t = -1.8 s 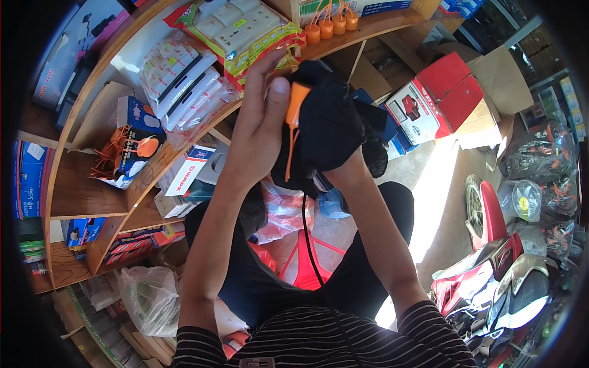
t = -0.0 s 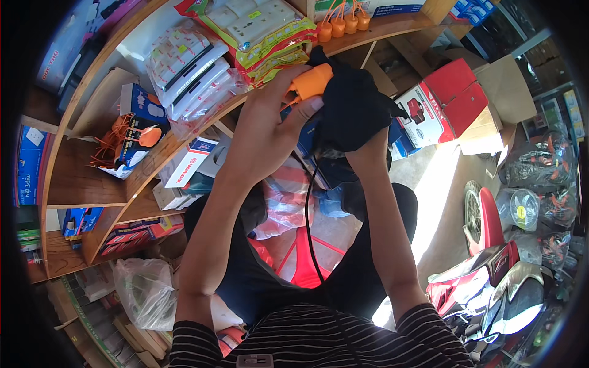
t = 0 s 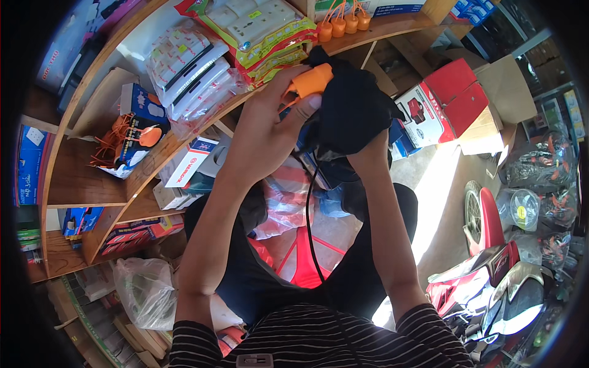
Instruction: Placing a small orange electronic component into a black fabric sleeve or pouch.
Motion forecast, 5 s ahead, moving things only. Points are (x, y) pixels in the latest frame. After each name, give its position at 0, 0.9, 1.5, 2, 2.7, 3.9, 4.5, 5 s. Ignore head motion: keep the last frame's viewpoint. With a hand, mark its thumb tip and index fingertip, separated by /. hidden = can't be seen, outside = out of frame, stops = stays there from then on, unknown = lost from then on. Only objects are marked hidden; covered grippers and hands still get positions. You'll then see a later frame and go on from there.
orange lamp socket with wires: (312, 81) (312, 85) (309, 85) (312, 85) (314, 85) (310, 87) (306, 89) (304, 94)
black cloth: (354, 110) (351, 117) (348, 121) (352, 121) (353, 120) (350, 122) stops
left hand: (321, 99)/(313, 80) (301, 82)/(307, 102) (308, 96)/(309, 90) (310, 93)/(311, 80) (306, 90)/(302, 86) (310, 87)/(308, 96) (312, 89)/(305, 83) (303, 86)/(305, 89)
right hand: (326, 111)/(326, 90) (313, 119)/(317, 100) (315, 120)/(317, 104) (317, 120)/(320, 101) (321, 118)/(324, 98) (319, 117)/(322, 100) (318, 119)/(322, 102) (315, 122)/(320, 100)

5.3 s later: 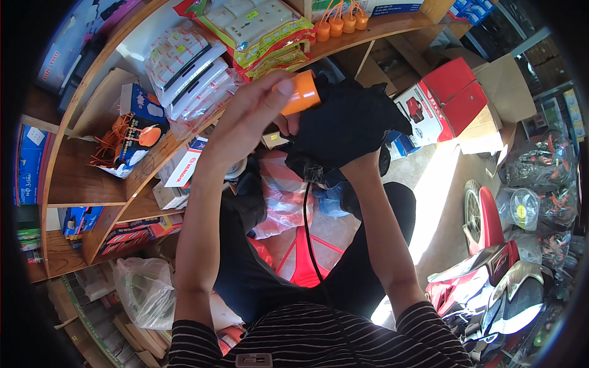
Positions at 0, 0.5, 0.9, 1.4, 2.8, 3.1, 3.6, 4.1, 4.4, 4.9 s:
orange lamp socket with wires: (299, 93) (295, 96) (290, 114) (300, 93) (306, 76) (311, 76) (333, 71) (328, 76) (332, 75) (312, 81)
black cloth: (345, 123) (344, 123) (344, 122) (350, 118) (342, 116) (344, 117) (358, 107) (348, 111) (358, 105) (351, 110)
left hand: (293, 85)/(301, 90) (300, 108)/(302, 96) (310, 107)/(300, 73) (318, 120)/(303, 70) (310, 82)/(305, 68) (311, 83)/(304, 65) (256, 69)/(255, 50) (302, 92)/(309, 60) (299, 96)/(305, 59) (309, 101)/(300, 58)
right hand: (310, 121)/(312, 99) (310, 122)/(314, 100) (310, 123)/(311, 107) (314, 122)/(315, 102) (311, 113)/(318, 106) (315, 112)/(321, 103) (334, 105)/(341, 89) (339, 99)/(344, 88) (340, 99)/(346, 87) (323, 108)/(329, 91)

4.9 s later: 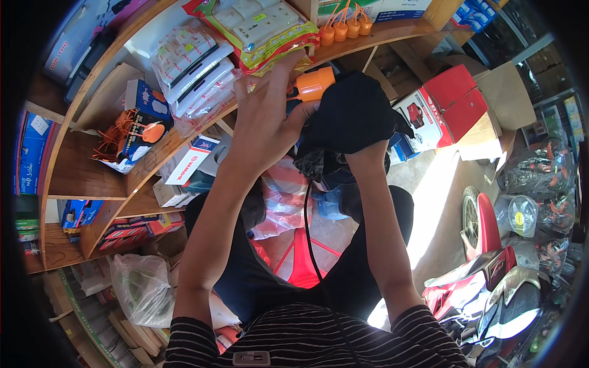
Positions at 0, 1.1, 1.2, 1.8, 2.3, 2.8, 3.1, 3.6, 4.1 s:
orange lamp socket with wires: (315, 84) (307, 86) (310, 84) (308, 84) (301, 85) (299, 92) (297, 114) (279, 89) (295, 112)
black cloth: (352, 113) (344, 116) (344, 117) (347, 117) (343, 121) (355, 128) (348, 134) (327, 113) (326, 122)
left hand: (311, 103)/(303, 61) (296, 76)/(306, 92) (300, 74)/(308, 86) (288, 64)/(307, 102) (280, 68)/(304, 97) (280, 75)/(301, 91) (286, 91)/(297, 108) (273, 73)/(289, 76) (296, 94)/(299, 97)
right hand: (325, 111)/(331, 94) (317, 113)/(321, 99) (317, 113)/(322, 100) (316, 117)/(323, 99) (311, 119)/(315, 98) (325, 129)/(328, 102) (339, 148)/(345, 111) (323, 134)/(333, 104) (302, 129)/(303, 101)

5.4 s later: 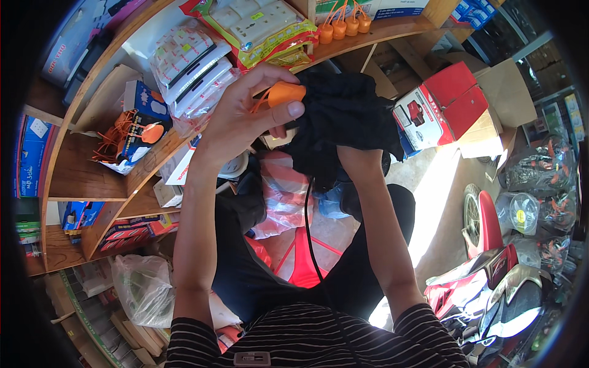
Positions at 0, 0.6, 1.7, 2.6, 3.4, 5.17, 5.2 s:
orange lamp socket with wires: (285, 96) (251, 92) (291, 116) (286, 107) (272, 95) (283, 106) (284, 107)
black cloth: (342, 115) (307, 92) (328, 132) (327, 137) (298, 153) (310, 122) (311, 122)
left hand: (303, 109)/(295, 85) (267, 79)/(269, 79) (311, 120)/(306, 110) (289, 90)/(302, 95) (296, 103)/(300, 91) (302, 87)/(298, 103) (301, 87)/(297, 104)
right hand: (316, 121)/(319, 104) (378, 88)/(382, 75) (321, 128)/(323, 100) (313, 118)/(322, 104) (296, 121)/(310, 90) (317, 121)/(322, 88) (317, 121)/(322, 91)

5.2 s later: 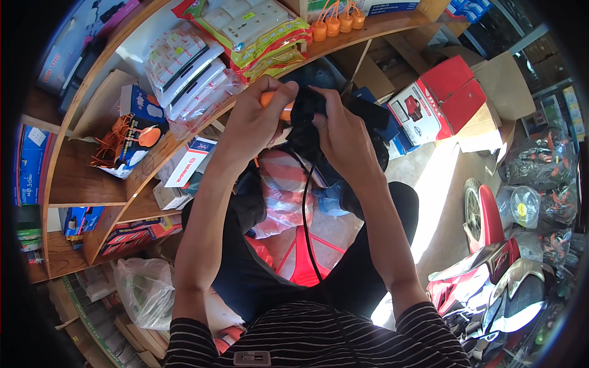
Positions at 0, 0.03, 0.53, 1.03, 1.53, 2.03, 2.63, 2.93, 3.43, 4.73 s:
orange lamp socket with wires: (278, 105) (278, 106) (303, 126) (332, 120) (355, 48) (365, 17) (369, 17) (371, 16) stops
black cloth: (306, 120) (307, 120) (336, 149) (379, 141) (457, 131) (457, 137) (456, 133) (464, 126) (420, 96) (403, 116)
left hand: (297, 85)/(294, 101) (296, 85)/(293, 102) (324, 115)/(309, 113) (341, 150)/(347, 120) (356, 61)/(360, 41) (363, 19)/(370, 17) (364, 20)/(366, 18) (366, 16)/(370, 10) (187, 191)/(193, 187) (166, 218)/(169, 218)
right hand: (313, 119)/(317, 86) (313, 119)/(317, 88) (331, 112)/(322, 111) (374, 130)/(361, 113) (461, 121)/(458, 110) (461, 127)/(459, 120) (467, 127)/(461, 114) (474, 112)/(465, 92) (450, 106)/(440, 93) (435, 101)/(412, 74)

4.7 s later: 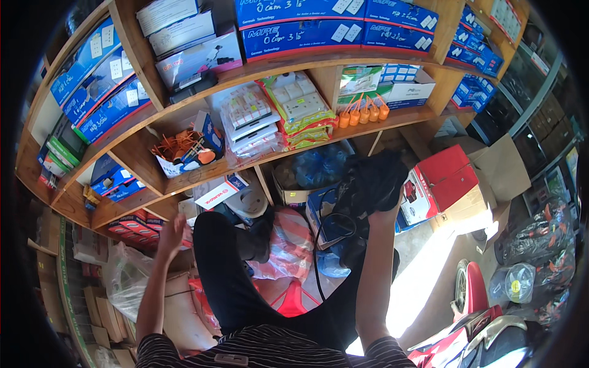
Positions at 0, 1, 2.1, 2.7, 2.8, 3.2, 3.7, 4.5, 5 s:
black cloth: (375, 182) (383, 192) (320, 186) (325, 182) (327, 185) (321, 185) (333, 183) (334, 192) (341, 177)
orange lamp socket with wires: hidden (174, 140) (300, 163) (311, 166) (314, 164) (301, 161) (312, 167) (310, 176) (309, 180)
left hand: (181, 227)/(183, 229) (171, 134)/(170, 133) (313, 167)/(313, 151) (313, 179)/(303, 145) (314, 176)/(304, 147) (302, 161)/(301, 154) (320, 173)/(306, 164) (300, 167)/(316, 171) (298, 167)/(315, 173)
right hand: (398, 171)/(385, 154) (376, 177)/(374, 167) (324, 185)/(326, 169) (328, 172)/(325, 162) (330, 170)/(328, 160) (319, 168)/(319, 158) (331, 167)/(332, 158) (338, 178)/(327, 171) (347, 172)/(343, 159)

